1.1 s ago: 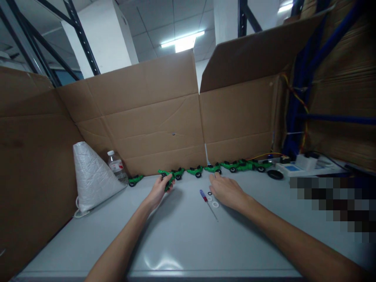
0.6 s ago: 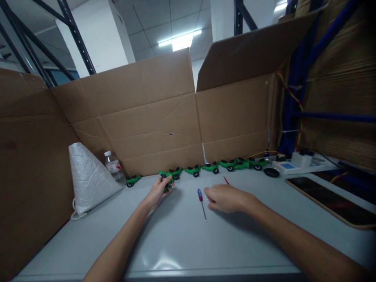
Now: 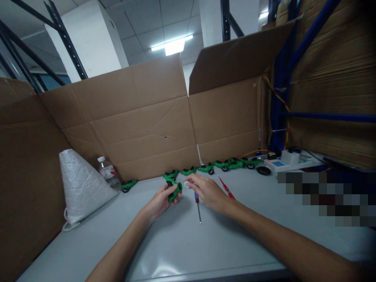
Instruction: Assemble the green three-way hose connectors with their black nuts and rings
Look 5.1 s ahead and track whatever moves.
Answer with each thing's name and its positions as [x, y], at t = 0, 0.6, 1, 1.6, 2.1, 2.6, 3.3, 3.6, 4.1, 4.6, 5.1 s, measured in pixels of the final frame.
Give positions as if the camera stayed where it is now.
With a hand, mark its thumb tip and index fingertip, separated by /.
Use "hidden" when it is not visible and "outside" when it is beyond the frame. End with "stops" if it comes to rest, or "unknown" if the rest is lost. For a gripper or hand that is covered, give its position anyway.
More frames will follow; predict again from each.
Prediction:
green three-way hose connector: [174, 190] [176, 192] [177, 193] [180, 196] [181, 200] [177, 188] [181, 195] [178, 190] stops
left hand: [178, 186]/[178, 189] [180, 188]/[183, 191] [181, 189]/[183, 193] [185, 194]/[186, 198] [186, 196]/[186, 207] [181, 189]/[182, 197] [185, 189]/[183, 203] [182, 187]/[181, 201] [182, 188]/[181, 199] stops
right hand: [189, 185]/[186, 185] [187, 188]/[188, 190] [185, 192]/[186, 196] [184, 198]/[187, 192] [189, 205]/[188, 205] [182, 194]/[187, 199] [186, 198]/[192, 206] stops

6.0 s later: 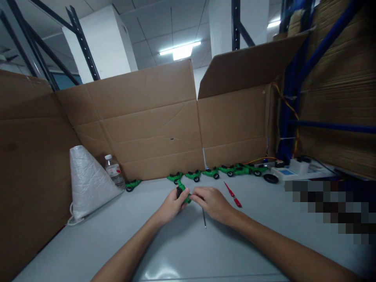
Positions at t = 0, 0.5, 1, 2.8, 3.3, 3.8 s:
green three-way hose connector: [183, 193] [175, 188] [168, 183] stops
right hand: [191, 196]/[196, 204] [199, 185]/[202, 190] [209, 189]/[212, 186] unknown

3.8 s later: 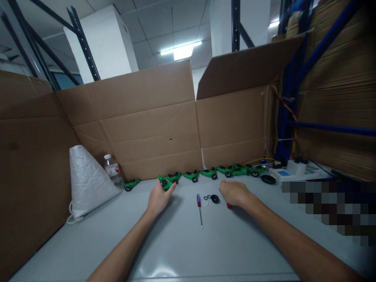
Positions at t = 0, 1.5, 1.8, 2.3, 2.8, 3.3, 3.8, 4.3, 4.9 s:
green three-way hose connector: [166, 183] [170, 186] [170, 183] [170, 187] [171, 188] [179, 194] [181, 195] [182, 191] [180, 188]
black connector nut: [215, 199] [215, 199] [215, 199] [208, 196] [199, 193] [191, 190] stops
left hand: [175, 184]/[167, 180] [178, 188]/[171, 186] [178, 183]/[174, 188] [171, 178]/[171, 189] [174, 180]/[175, 186] [183, 189]/[183, 192] [184, 191]/[185, 194] [189, 192]/[189, 194] [188, 192]/[187, 191]
right hand: [224, 191]/[225, 189] [230, 191]/[221, 184] [222, 186]/[216, 182] [206, 194]/[210, 191] [207, 188]/[205, 186] [192, 193]/[187, 191] [190, 197]/[186, 192] [189, 192]/[192, 192] [191, 190]/[192, 193]

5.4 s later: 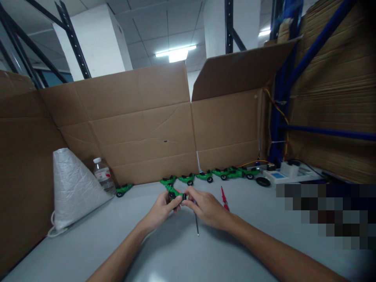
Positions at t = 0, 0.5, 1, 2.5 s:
left hand: [182, 197]/[181, 198] [184, 200]/[183, 196] [182, 196]/[182, 199] [178, 190]/[177, 194]
right hand: [184, 202]/[186, 201] [185, 191]/[189, 206] [186, 202]/[188, 200] [205, 210]/[203, 208]

